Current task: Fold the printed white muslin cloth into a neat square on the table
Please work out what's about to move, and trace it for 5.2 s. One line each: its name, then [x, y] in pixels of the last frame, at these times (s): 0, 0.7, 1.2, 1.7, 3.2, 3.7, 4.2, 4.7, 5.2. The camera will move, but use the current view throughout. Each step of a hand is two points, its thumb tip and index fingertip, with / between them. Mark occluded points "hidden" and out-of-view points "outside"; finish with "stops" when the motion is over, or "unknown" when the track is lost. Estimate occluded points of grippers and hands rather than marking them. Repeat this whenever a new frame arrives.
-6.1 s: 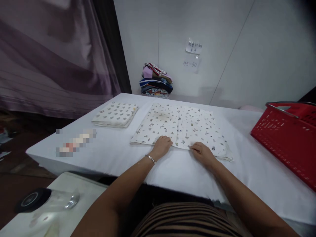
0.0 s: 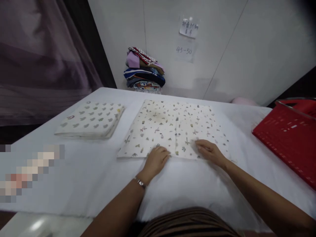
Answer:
left hand: [169, 155]/[170, 155] [169, 153]/[170, 154] [166, 155]/[167, 155] [164, 153]/[166, 154] [168, 151]/[169, 152] [166, 153]/[170, 151] [172, 155]/[172, 156] [172, 145]/[173, 145] [169, 155]/[169, 157]
right hand: [199, 148]/[195, 144] [197, 156]/[194, 155] [196, 158]/[191, 156] [196, 159]/[191, 157] [202, 151]/[197, 152] [199, 153]/[196, 154] [196, 159]/[193, 159] [200, 149]/[195, 149] [196, 159]/[193, 161]

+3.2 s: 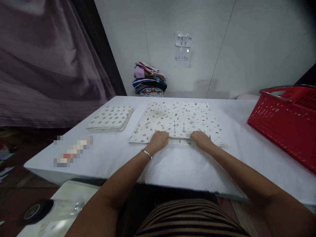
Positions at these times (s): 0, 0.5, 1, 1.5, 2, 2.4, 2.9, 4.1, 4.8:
left hand: [166, 137]/[167, 138] [165, 139]/[169, 137] [169, 139]/[170, 141] [169, 131]/[170, 132] [168, 141]/[168, 143] [170, 144]/[170, 144] [168, 136]/[168, 138] [174, 137]/[175, 139] [176, 141]/[177, 140]
right hand: [195, 137]/[192, 138] [193, 138]/[190, 140] [189, 142]/[188, 144] [192, 133]/[189, 135] [190, 143]/[188, 145] [191, 144]/[188, 145] [193, 138]/[189, 138] [191, 143]/[187, 141] [194, 140]/[189, 138]

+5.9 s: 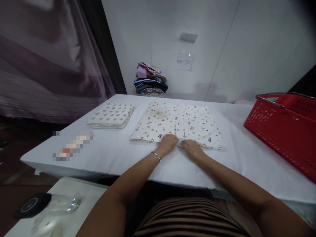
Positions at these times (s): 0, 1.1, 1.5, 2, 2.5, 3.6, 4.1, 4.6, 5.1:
right hand: [184, 145]/[182, 148] [189, 146]/[188, 146] [205, 149]/[202, 150] [219, 152]/[215, 150] [222, 156]/[219, 155] [227, 149]/[230, 154] [231, 152]/[231, 154] [230, 152]/[231, 154] [228, 151]/[231, 154]

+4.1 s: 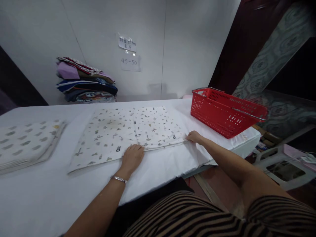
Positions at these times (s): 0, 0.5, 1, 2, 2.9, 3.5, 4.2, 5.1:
printed white muslin cloth: [133, 129] [132, 129] [132, 129] [132, 129] [131, 130] [132, 125] [136, 116] [134, 120]
left hand: [142, 151]/[144, 151] [141, 151]/[144, 151] [142, 151]/[144, 151] [142, 152]/[143, 151] [141, 151]/[143, 150] [134, 143]/[137, 143] [121, 120]/[126, 119] [140, 136]/[143, 136]
right hand: [187, 138]/[188, 140] [187, 139]/[187, 140] [185, 139]/[187, 140] [186, 139]/[189, 141] [186, 136]/[187, 135] [184, 127]/[180, 124] unknown

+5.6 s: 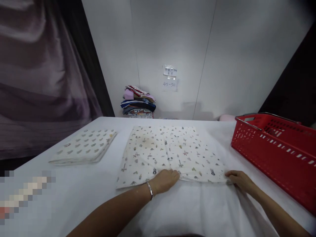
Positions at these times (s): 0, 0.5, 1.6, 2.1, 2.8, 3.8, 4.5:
printed white muslin cloth: [168, 151] [169, 153] [170, 156] [168, 161] [159, 162] [161, 164] [162, 155]
left hand: [171, 180]/[176, 180] [173, 182]/[178, 181] [118, 179]/[123, 178] [113, 189]/[119, 179] [115, 188]/[111, 186] [108, 199]/[115, 192] [105, 204]/[110, 194]
right hand: [230, 176]/[226, 176] [194, 180]/[187, 175] [180, 184]/[178, 179] [175, 191]/[171, 186] [120, 187]/[118, 192] [122, 195]/[118, 194] [127, 165]/[127, 160]

